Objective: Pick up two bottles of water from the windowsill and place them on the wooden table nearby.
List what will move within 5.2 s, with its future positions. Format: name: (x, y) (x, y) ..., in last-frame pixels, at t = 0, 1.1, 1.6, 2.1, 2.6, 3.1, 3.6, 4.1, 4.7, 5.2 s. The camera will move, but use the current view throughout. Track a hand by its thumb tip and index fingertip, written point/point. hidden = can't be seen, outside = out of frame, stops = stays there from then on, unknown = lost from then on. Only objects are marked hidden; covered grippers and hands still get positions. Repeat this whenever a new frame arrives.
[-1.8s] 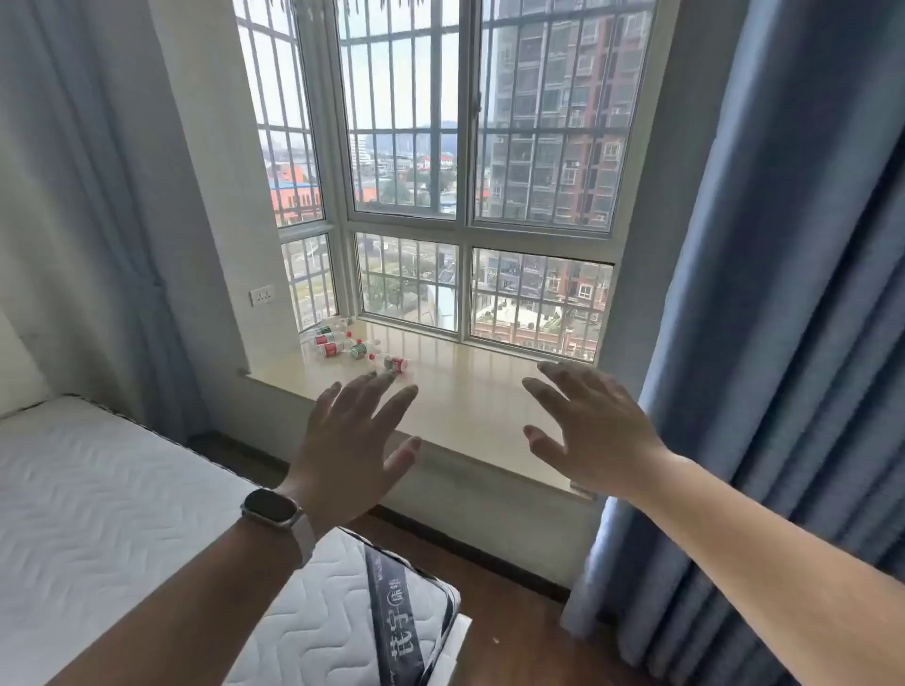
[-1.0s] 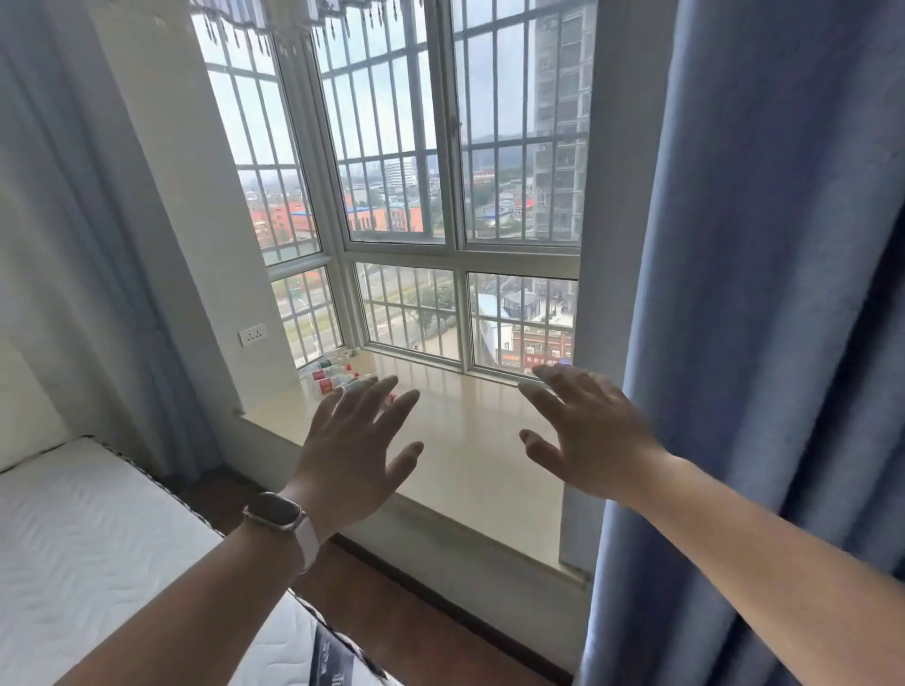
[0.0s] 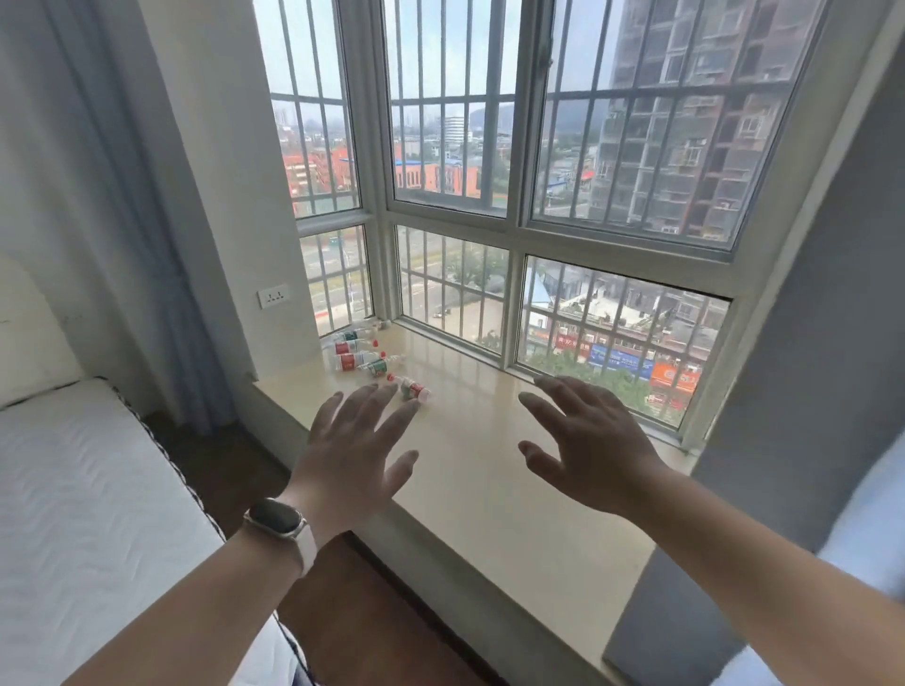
left hand: (411, 456)/(408, 407) (347, 339)/(336, 325) (342, 328)/(331, 316) (262, 310)/(255, 300) (218, 311)/(214, 303) (269, 294)/(268, 290) (323, 293)/(326, 289) (363, 328)/(365, 333) (383, 363)/(381, 364) (388, 367)/(385, 365)
right hand: (527, 448)/(534, 407) (404, 339)/(404, 327) (388, 322)/(386, 313) (308, 307)/(309, 300) (266, 302)/(270, 296) (307, 292)/(312, 291) (354, 303)/(360, 302) (398, 343)/(407, 343) (407, 382)/(415, 383) (404, 385)/(414, 388)

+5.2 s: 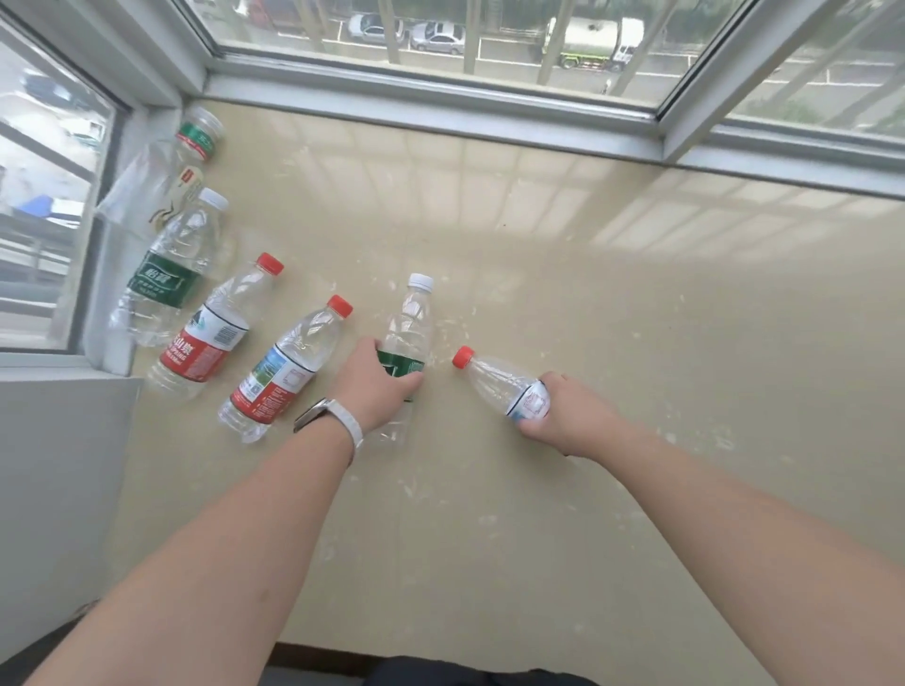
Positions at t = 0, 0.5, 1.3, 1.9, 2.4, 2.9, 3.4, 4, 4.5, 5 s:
clear water bottle with green label and white cap: (403, 359) (401, 355) (517, 666) hidden hidden hidden hidden hidden hidden hidden
red-capped water bottle with red and blue label: (515, 395) (564, 401) outside hidden hidden hidden hidden hidden hidden hidden
left hand: (420, 377)/(391, 356) (428, 390)/(379, 340) outside/(460, 564) unknown
right hand: (522, 422)/(540, 401) (561, 452)/(575, 425) outside unknown

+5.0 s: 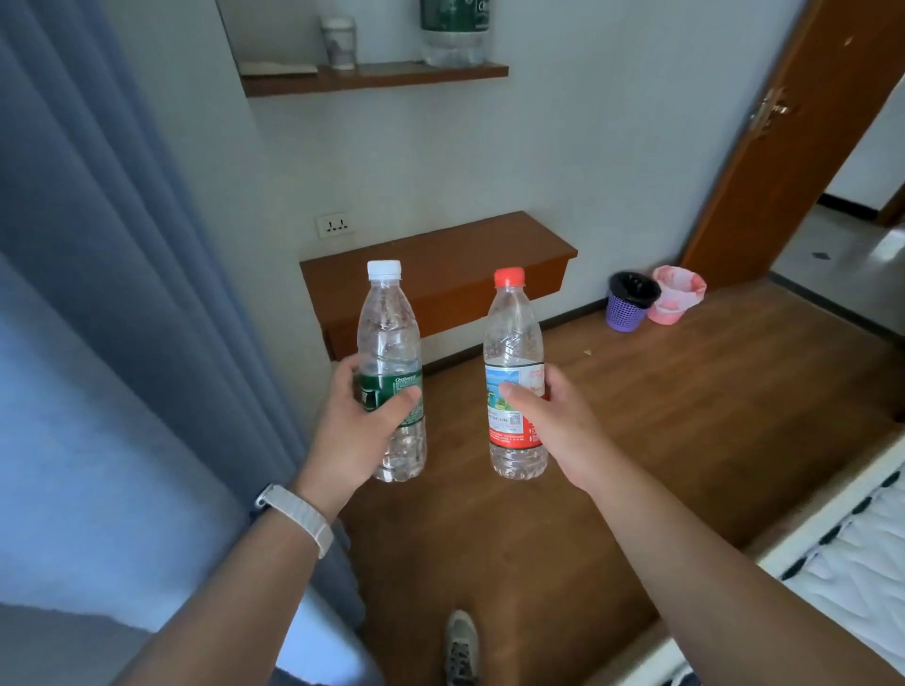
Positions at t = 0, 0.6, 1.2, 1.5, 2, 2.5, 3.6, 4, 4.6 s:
clear water bottle with green label and white cap: (390, 375) (396, 254) (382, 207) (370, 195) (372, 189) (426, 171) (387, 182) (376, 195) (382, 215)
red-capped water bottle with red and blue label: (515, 376) (487, 267) (462, 221) (444, 211) (435, 205) (471, 192) (430, 191) (422, 195) (416, 217)
left hand: (416, 386)/(384, 357) (413, 265)/(387, 238) (394, 215)/(383, 198) (380, 205)/(370, 189) (382, 194)/(369, 185) (435, 177)/(419, 169) (399, 189)/(381, 184) (389, 203)/(370, 199) (397, 223)/(377, 218)
right hand: (498, 385)/(511, 367) (475, 262)/(487, 254) (446, 212)/(458, 214) (428, 202)/(439, 202) (423, 194)/(432, 199) (467, 182)/(469, 184) (424, 186)/(428, 185) (416, 192)/(421, 188) (410, 215)/(415, 209)

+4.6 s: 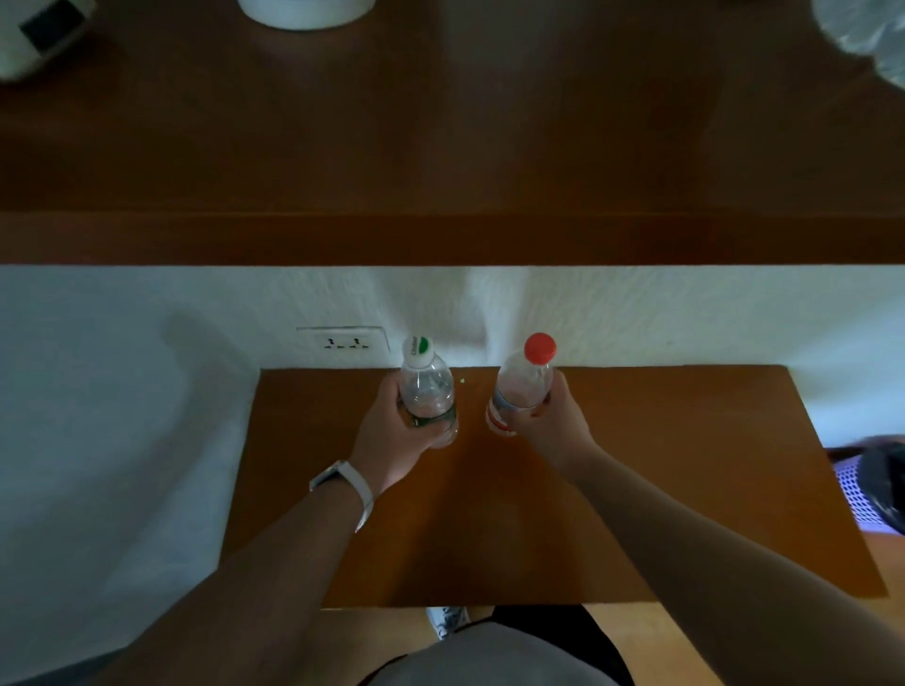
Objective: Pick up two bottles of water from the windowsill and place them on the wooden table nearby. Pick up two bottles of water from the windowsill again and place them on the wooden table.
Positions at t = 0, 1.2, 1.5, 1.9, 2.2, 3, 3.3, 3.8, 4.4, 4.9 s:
clear water bottle with green label and white cap: (427, 396) (439, 447) (439, 447) (439, 447) (439, 447) (439, 447) (439, 447) hidden hidden hidden
left hand: (455, 430)/(423, 381) (427, 488)/(396, 421) (407, 483)/(389, 428) (425, 502)/(400, 456) (480, 535)/(443, 479) outside outside unknown
right hand: (496, 411)/(524, 373) (520, 441)/(540, 395) (543, 452)/(548, 408) (551, 469)/(541, 417) (600, 496)/(575, 434) outside/(426, 666) outside unknown

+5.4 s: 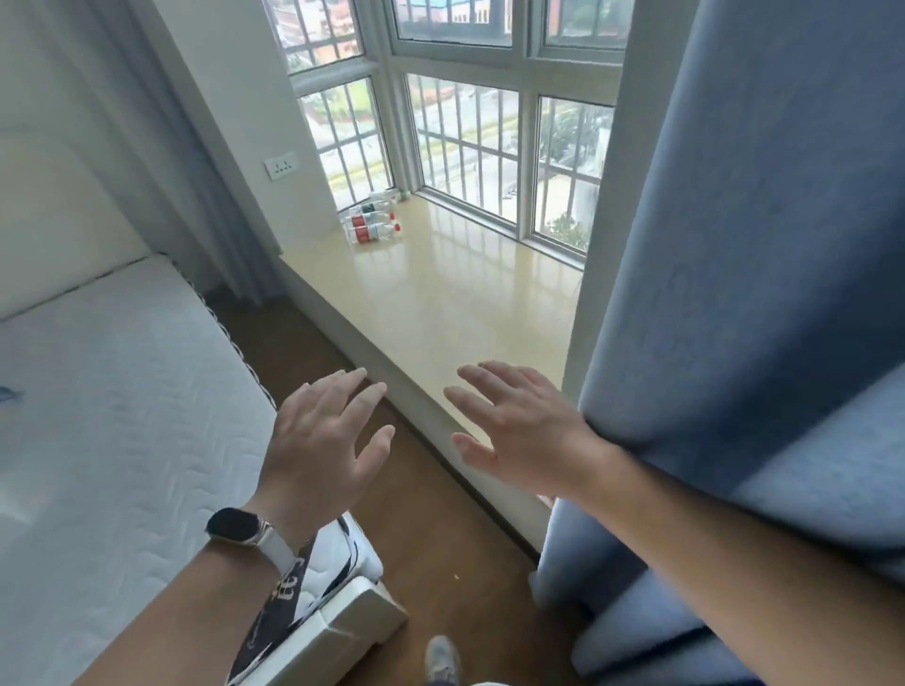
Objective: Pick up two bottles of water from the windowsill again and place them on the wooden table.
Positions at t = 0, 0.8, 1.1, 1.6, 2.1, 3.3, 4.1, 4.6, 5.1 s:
left hand: (383, 428)/(375, 393) (297, 311)/(297, 292) (249, 295)/(247, 280) (204, 263)/(198, 253) (236, 206)/(230, 200) (206, 176)/(205, 172) (241, 158)/(243, 155) (284, 141)/(288, 140) (313, 153)/(321, 153)
right hand: (462, 432)/(460, 393) (358, 300)/(370, 282) (300, 272)/(312, 255) (268, 248)/(269, 232) (271, 187)/(274, 183) (237, 161)/(246, 158) (270, 157)/(279, 157) (308, 147)/(318, 149) (331, 155)/(344, 160)

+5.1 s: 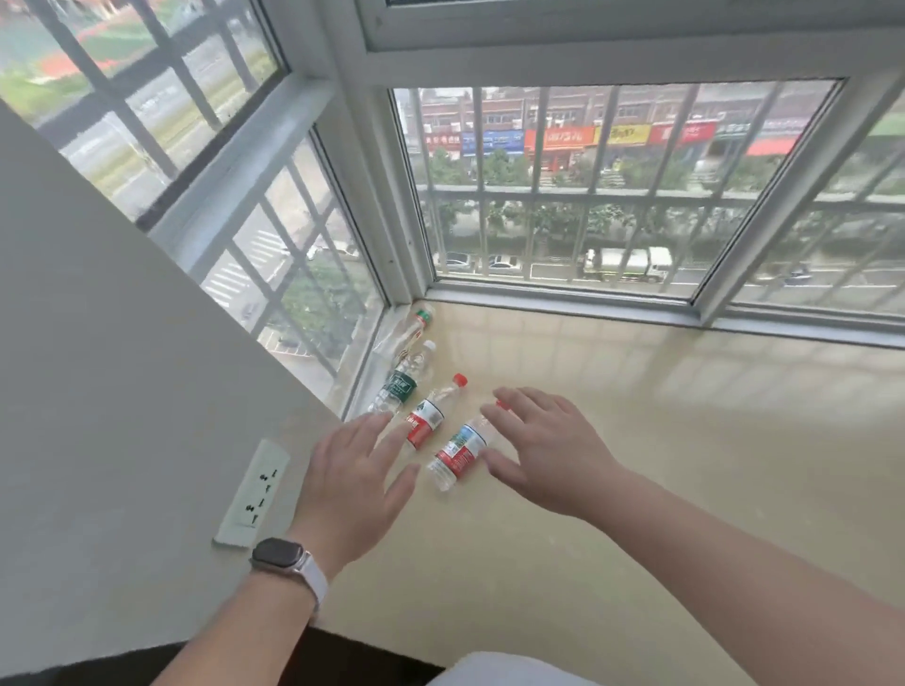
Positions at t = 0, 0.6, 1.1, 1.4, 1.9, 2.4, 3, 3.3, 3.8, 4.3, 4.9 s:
red-capped water bottle with green mountain logo: (428, 414) (428, 414) (428, 414) (438, 416) (433, 417) (444, 398) (454, 380) (468, 409) (571, 450) (637, 471) (831, 683)
red-capped water bottle with red and blue label: (464, 447) (464, 447) (464, 447) (467, 443) (471, 446) (500, 425) (575, 401) (633, 442) (805, 555) outside outside
left hand: (408, 466)/(402, 433) (419, 429)/(417, 423) (428, 423)/(418, 411) (440, 426)/(431, 419) (441, 426)/(431, 415) (455, 411)/(449, 395) (470, 407)/(468, 376) (490, 459)/(486, 403) (600, 523)/(594, 457) (653, 553)/(661, 479) outside/(836, 668)
right hand: (489, 452)/(493, 424) (471, 447)/(486, 429) (465, 440)/(487, 438) (453, 434)/(477, 445) (458, 442)/(477, 444) (486, 435)/(505, 419) (545, 431)/(574, 387) (600, 484)/(628, 415) (755, 598)/(796, 517) outside outside

